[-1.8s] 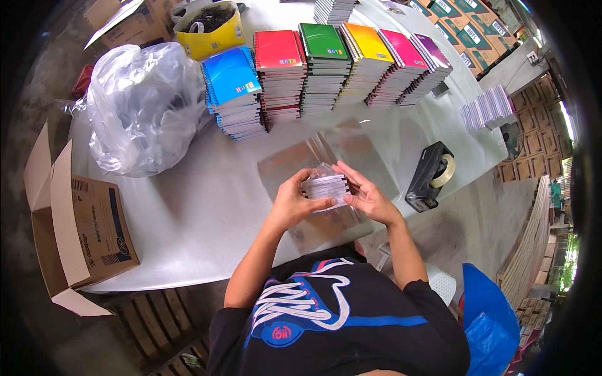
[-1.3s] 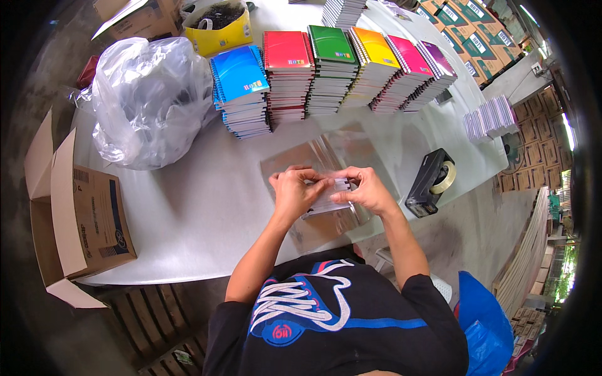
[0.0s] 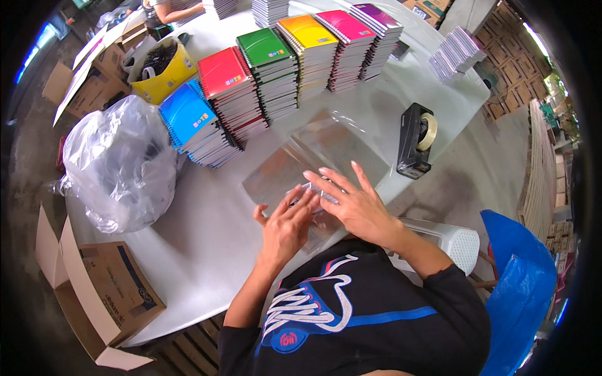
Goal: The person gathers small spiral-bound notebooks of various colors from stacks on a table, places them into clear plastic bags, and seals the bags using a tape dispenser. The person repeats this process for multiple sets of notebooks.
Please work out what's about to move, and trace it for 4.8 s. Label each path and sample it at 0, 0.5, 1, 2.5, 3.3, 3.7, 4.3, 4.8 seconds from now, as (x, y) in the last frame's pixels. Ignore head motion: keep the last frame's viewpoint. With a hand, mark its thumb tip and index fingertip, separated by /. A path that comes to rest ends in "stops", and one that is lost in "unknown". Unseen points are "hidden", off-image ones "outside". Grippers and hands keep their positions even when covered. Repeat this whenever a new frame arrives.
plastic-wrapped notebook pack with purple cover: (315, 203) (318, 194) (315, 196) (335, 191) (519, 66) (467, 35) (473, 37) (473, 37)
left hand: (308, 217)/(314, 196) (311, 217)/(320, 204) (309, 223)/(320, 208) (351, 235)/(381, 225) (556, 174)/(570, 160) (566, 163)/(567, 143) (389, 176)/(376, 169) (237, 213)/(227, 210)
right hand: (334, 207)/(326, 201) (426, 153)/(420, 158) (422, 189)/(421, 179) (376, 196)/(356, 183) (528, 87)/(524, 78) (480, 35)/(475, 31) (479, 65)/(479, 58) (437, 80)/(432, 74)

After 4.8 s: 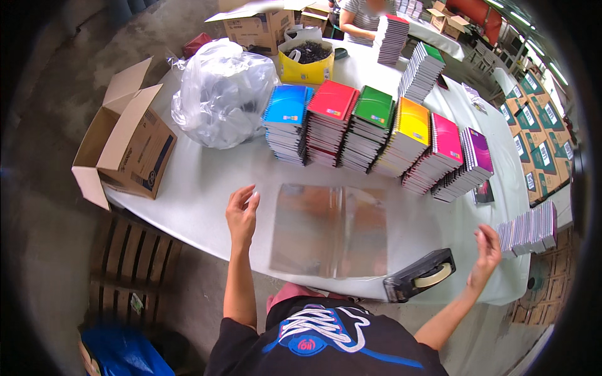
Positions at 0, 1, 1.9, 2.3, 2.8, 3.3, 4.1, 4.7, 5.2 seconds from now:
bunch of assorted spiral notebooks with blue cover: (286, 105) (284, 101) (272, 111) (322, 128) (334, 151) (357, 156) (364, 179) (368, 182) (363, 193)
left hand: (256, 194)/(253, 187) (274, 110)/(264, 102) (260, 114)/(269, 103) (317, 134)/(321, 117) (329, 154)/(331, 138) (350, 156)/(347, 140) (359, 187)/(363, 173) (369, 183)/(370, 174) (355, 196)/(363, 188)
right hand: (480, 235)/(481, 227) (287, 114)/(299, 110) (409, 156)/(405, 112) (426, 146)/(410, 120) (410, 146)/(405, 116) (419, 139)/(417, 123) (433, 172)/(442, 133) (461, 152)/(467, 136) (388, 227)/(396, 178)

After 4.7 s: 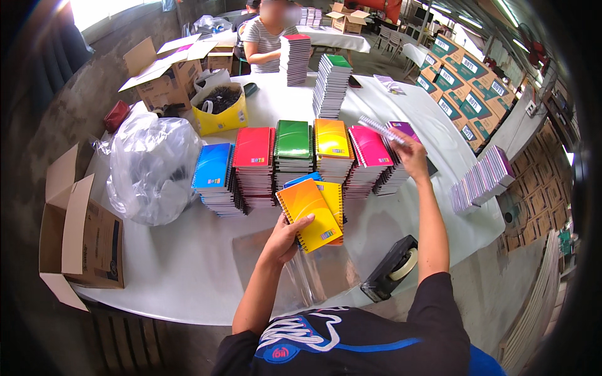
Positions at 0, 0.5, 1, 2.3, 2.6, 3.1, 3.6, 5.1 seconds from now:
bunch of assorted spiral notebooks with blue cover: (310, 214) (309, 226) (316, 223) (289, 227) (299, 223) (303, 233) (311, 235) (298, 273)
left hand: (311, 214)/(310, 204) (303, 229)/(308, 218) (313, 227)/(315, 216) (285, 226)/(288, 218) (290, 219)/(295, 213) (292, 238)/(302, 223) (297, 234)/(308, 227) (264, 280)/(250, 248)
right hand: (389, 149)/(390, 132) (344, 245)/(334, 201) (408, 159)/(402, 143) (337, 169)/(326, 141) (344, 146)/(341, 125) (314, 284)/(296, 249) (408, 167)/(409, 135) (300, 292)/(304, 257)

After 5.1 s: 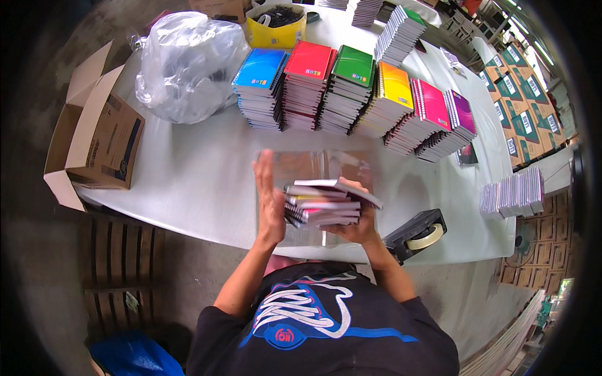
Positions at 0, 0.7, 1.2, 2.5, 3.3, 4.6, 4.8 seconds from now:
bunch of assorted spiral notebooks with blue cover: (325, 204) (312, 195) (314, 202) (321, 202) (320, 195) (323, 198) (323, 192)
left hand: (288, 199)/(280, 162) (316, 225)/(287, 173) (312, 224)/(287, 182) (327, 224)/(307, 178) (326, 213)/(295, 184) (327, 214)/(299, 160) (324, 211)/(305, 166)
right hand: (320, 227)/(337, 187) (354, 194)/(321, 169) (307, 223)/(324, 183) (320, 221)/(327, 185) (320, 218)/(335, 174) (324, 182)/(311, 172) (333, 183)/(325, 141)

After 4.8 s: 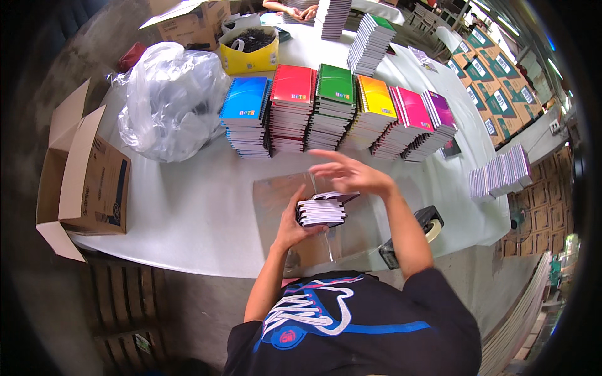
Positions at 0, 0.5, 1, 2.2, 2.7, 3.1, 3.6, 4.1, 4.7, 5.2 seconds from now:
clear plastic wrapping sheet: (316, 221) (316, 221) (316, 221) (316, 221) (316, 217) (313, 217) (315, 217) (315, 207) (316, 214) (325, 210)
left hand: (325, 229)/(299, 188) (320, 235)/(301, 190) (319, 230)/(305, 208) (290, 232)/(268, 218) (284, 226)/(272, 199) (286, 234)/(273, 201) (294, 229)/(279, 186) (322, 234)/(305, 188) (311, 232)/(311, 197) (313, 231)/(312, 200)
right hand: (332, 202)/(318, 162) (313, 230)/(328, 188) (316, 235)/(323, 206) (326, 211)/(321, 210) (321, 208)/(317, 208) (323, 205)/(316, 208) (319, 198)/(317, 199) (315, 206)/(324, 195) (309, 211)/(326, 189) (342, 219)/(359, 204)

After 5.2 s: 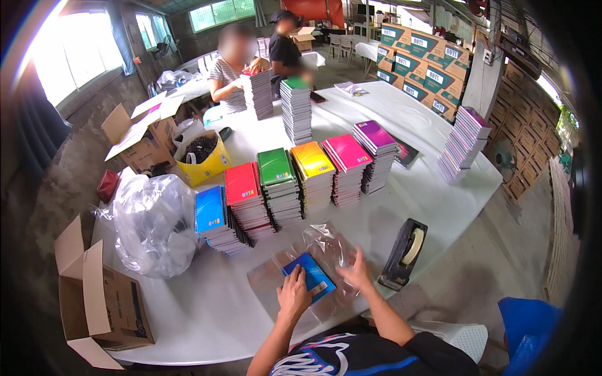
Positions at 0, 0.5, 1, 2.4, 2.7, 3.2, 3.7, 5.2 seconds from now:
clear plastic wrapping sheet: (318, 271) (312, 280) (313, 281) (315, 286) (314, 286) (317, 281) (314, 281) (312, 280)
left hand: (313, 293)/(301, 268) (313, 287)/(315, 261) (316, 291)/(309, 256) (313, 293)/(302, 267) (316, 294)/(294, 273) (324, 290)/(299, 267) (307, 282)/(295, 271) (308, 283)/(296, 267)
right hand: (337, 271)/(346, 252) (319, 282)/(318, 278) (325, 272)/(330, 269) (311, 273)/(286, 270) (314, 275)/(304, 273) (313, 281)/(294, 275) (312, 280)/(278, 265) (427, 273)/(425, 275)

